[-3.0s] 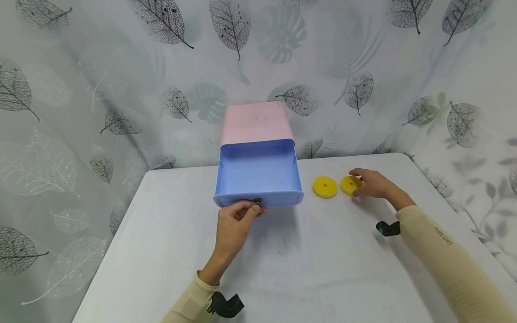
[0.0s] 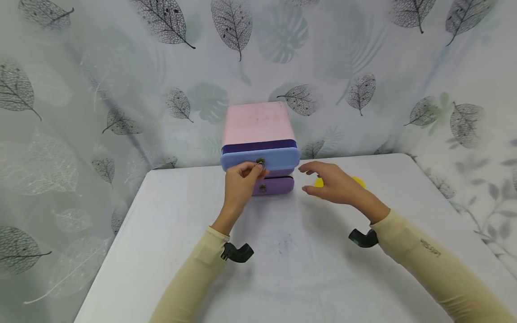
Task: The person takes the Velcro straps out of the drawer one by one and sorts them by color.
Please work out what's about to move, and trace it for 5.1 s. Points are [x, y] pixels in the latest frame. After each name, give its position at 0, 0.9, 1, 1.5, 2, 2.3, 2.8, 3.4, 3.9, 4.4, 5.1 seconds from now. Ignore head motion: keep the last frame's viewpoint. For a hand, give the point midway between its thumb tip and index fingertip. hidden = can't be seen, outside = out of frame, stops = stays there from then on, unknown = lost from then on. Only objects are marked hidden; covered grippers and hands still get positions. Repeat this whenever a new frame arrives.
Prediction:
purple plastic drawer: [273, 173] [273, 173] [273, 173] [262, 168] [261, 167] [260, 168] [260, 175] [260, 182] [260, 187] [262, 191] [262, 192]
left hand: [266, 167] [264, 155] [263, 155] [260, 169] [264, 176] [265, 177] [265, 183] [265, 198] [267, 210] [268, 218] [268, 221]
right hand: [304, 180] [292, 184] [291, 184] [290, 185] [287, 184] [283, 180] [283, 173] [285, 170] [284, 173] [282, 180] [280, 189]

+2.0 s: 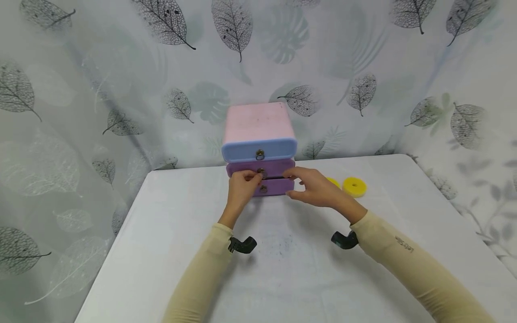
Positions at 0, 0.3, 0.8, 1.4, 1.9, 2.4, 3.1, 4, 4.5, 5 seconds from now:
purple plastic drawer: [261, 168] [261, 168] [260, 176] [261, 183] [261, 188] [262, 191] stops
left hand: [264, 176] [266, 177] [265, 184] [265, 199] [267, 210] [268, 219] [268, 222] stops
right hand: [288, 184] [283, 181] [283, 174] [286, 170] [284, 173] [283, 180] [280, 190] [278, 197] [276, 194] [278, 190]

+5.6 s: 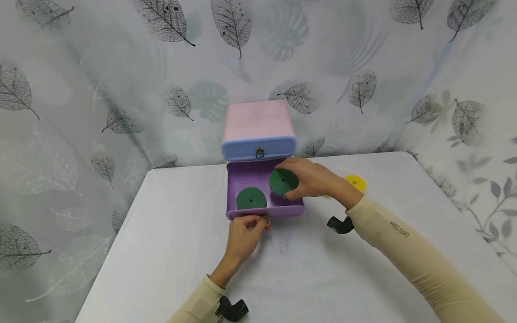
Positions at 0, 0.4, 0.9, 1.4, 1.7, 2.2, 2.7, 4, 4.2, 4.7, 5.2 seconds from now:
green Velcro strap roll: [284, 182] [289, 180] [295, 179] [301, 178] [304, 177] [310, 179] [314, 180] [319, 188] [321, 190] [324, 194] [326, 199]
right hand: [282, 183] [287, 180] [293, 179] [299, 178] [302, 178] [307, 179] [312, 181] [318, 189] [320, 189] [324, 194] [326, 199]

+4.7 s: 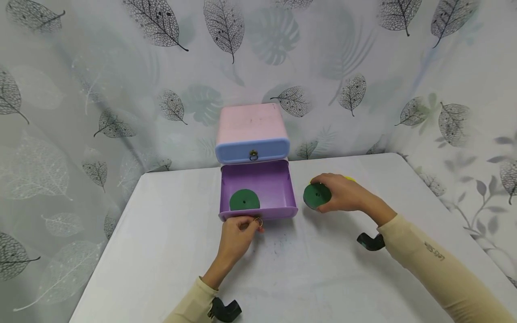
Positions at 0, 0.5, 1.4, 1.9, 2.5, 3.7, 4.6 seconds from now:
green Velcro strap roll: [317, 196] [319, 201] [324, 207] [324, 211] stops
right hand: [317, 196] [319, 200] [324, 209] [324, 212] [325, 213] [318, 194] [302, 186]

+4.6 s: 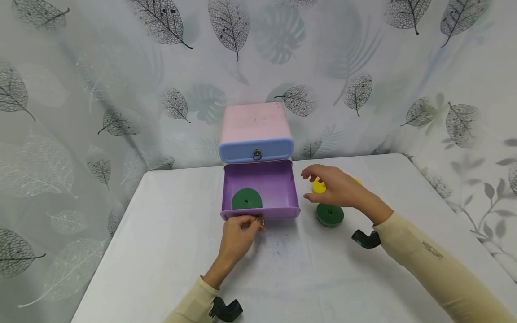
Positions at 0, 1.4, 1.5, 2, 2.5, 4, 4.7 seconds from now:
green Velcro strap roll: [247, 200] [247, 200] [247, 200] [247, 200] [247, 200] [244, 196] [249, 189]
right hand: [306, 187] [273, 191] [270, 192] [260, 194] [253, 196] [245, 197] [251, 190]

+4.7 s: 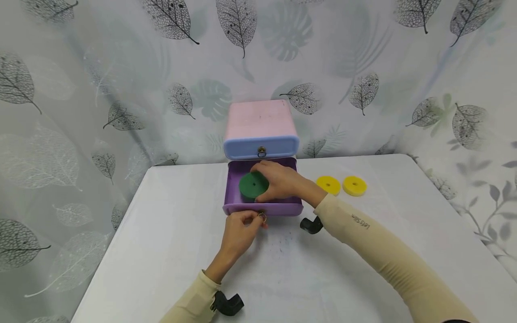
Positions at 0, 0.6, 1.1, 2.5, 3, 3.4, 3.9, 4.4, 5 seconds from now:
green Velcro strap roll: [254, 186] [260, 182] [267, 180] [286, 177] [296, 177] [302, 177] [312, 179] [322, 181] [333, 185]
right hand: [255, 187] [262, 183] [268, 181] [287, 178] [296, 177] [303, 177] [313, 179] [323, 181] [334, 184]

